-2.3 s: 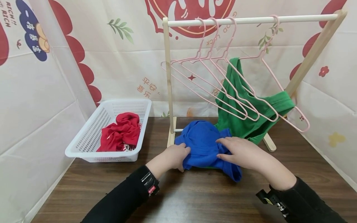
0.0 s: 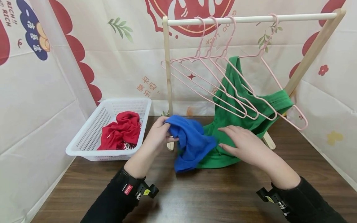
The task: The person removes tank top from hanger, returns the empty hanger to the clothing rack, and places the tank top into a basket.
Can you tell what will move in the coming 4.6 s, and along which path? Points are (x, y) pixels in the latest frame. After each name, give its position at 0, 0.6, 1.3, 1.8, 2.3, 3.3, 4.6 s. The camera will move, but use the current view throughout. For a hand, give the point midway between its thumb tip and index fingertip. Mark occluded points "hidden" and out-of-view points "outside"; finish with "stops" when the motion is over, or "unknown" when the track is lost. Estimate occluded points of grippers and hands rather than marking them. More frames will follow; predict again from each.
blue tank top: (191, 141) (182, 140) (181, 140) (184, 141) (183, 139) (181, 139) (178, 136)
left hand: (178, 121) (172, 117) (173, 121) (182, 125) (188, 133) (182, 132) (175, 127)
right hand: (225, 138) (222, 137) (217, 136) (213, 137) (211, 139) stops

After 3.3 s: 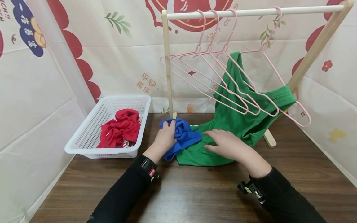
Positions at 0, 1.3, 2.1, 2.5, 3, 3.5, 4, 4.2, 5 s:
blue tank top: (181, 136) (178, 134) (168, 131) (162, 124) (145, 112) (120, 101) (103, 105) (101, 109) (106, 121)
left hand: (182, 130) (175, 125) (164, 116) (155, 107) (136, 97) (110, 89) (89, 93) (84, 97) (91, 116)

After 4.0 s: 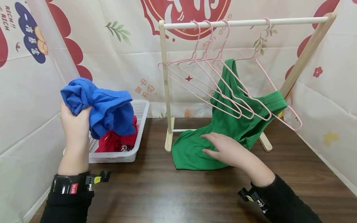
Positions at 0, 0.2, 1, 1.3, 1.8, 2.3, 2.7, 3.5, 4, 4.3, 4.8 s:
blue tank top: (102, 108) (100, 113) (105, 124) (105, 126) (108, 124) (109, 125) (108, 125) (107, 123) (105, 123) (100, 129) (100, 129)
left hand: (89, 98) (84, 101) (90, 120) (92, 121) (107, 124) (108, 127) (107, 129) (106, 124) (116, 118) (124, 112) (143, 109)

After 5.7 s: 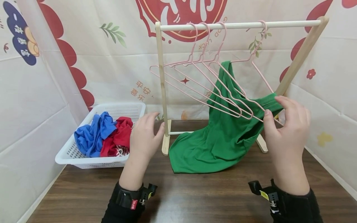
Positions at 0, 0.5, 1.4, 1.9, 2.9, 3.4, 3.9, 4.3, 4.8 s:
green tank top: (229, 129) (229, 129) (227, 127) (226, 128) (223, 124) (223, 127) (222, 129) (223, 132) (223, 134)
pink hanger: (252, 62) (252, 62) (250, 62) (249, 62) (249, 55) (243, 63) (243, 69) (239, 77) (236, 85)
left hand: (167, 118) (181, 129) (179, 127) (178, 126) unknown
right hand: (278, 104) (284, 102) (283, 106) (284, 105) (286, 104) (283, 107) (282, 109) (282, 114) (280, 118)

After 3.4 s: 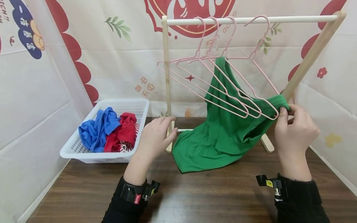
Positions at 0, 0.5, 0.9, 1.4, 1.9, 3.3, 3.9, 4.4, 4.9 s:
green tank top: (230, 126) (229, 128) (230, 131) (230, 133) (229, 137) (222, 146) (219, 147) (213, 150) (209, 151)
pink hanger: (252, 60) (252, 66) (247, 74) (243, 83) (237, 92) (226, 106) (221, 110) (215, 115) (208, 118)
left hand: (181, 123) (178, 122) (176, 122) (174, 124) (174, 123) (183, 119) (182, 122) (183, 131) (179, 137)
right hand: (293, 107) (292, 109) (291, 114) (289, 118) (284, 124) (276, 133) (272, 135) (264, 136) (257, 137)

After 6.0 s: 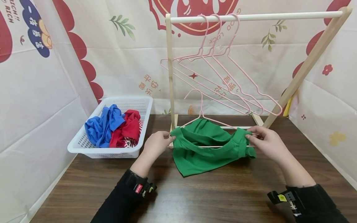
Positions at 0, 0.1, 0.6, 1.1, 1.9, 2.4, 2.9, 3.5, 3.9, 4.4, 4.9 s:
pink hanger: (201, 118) (201, 118) (203, 119) (205, 119) (210, 122) (213, 124) (216, 124) (213, 126) (220, 125) (229, 122) (237, 120)
left hand: (180, 139) (179, 139) (177, 139) (178, 138) (182, 139) (184, 140) (188, 136) (186, 134) (183, 132) (179, 130) (175, 127)
right hand: (252, 135) (252, 135) (251, 137) (248, 132) (233, 130) (226, 129) (229, 128) (227, 131) (234, 129) (242, 127) (250, 126)

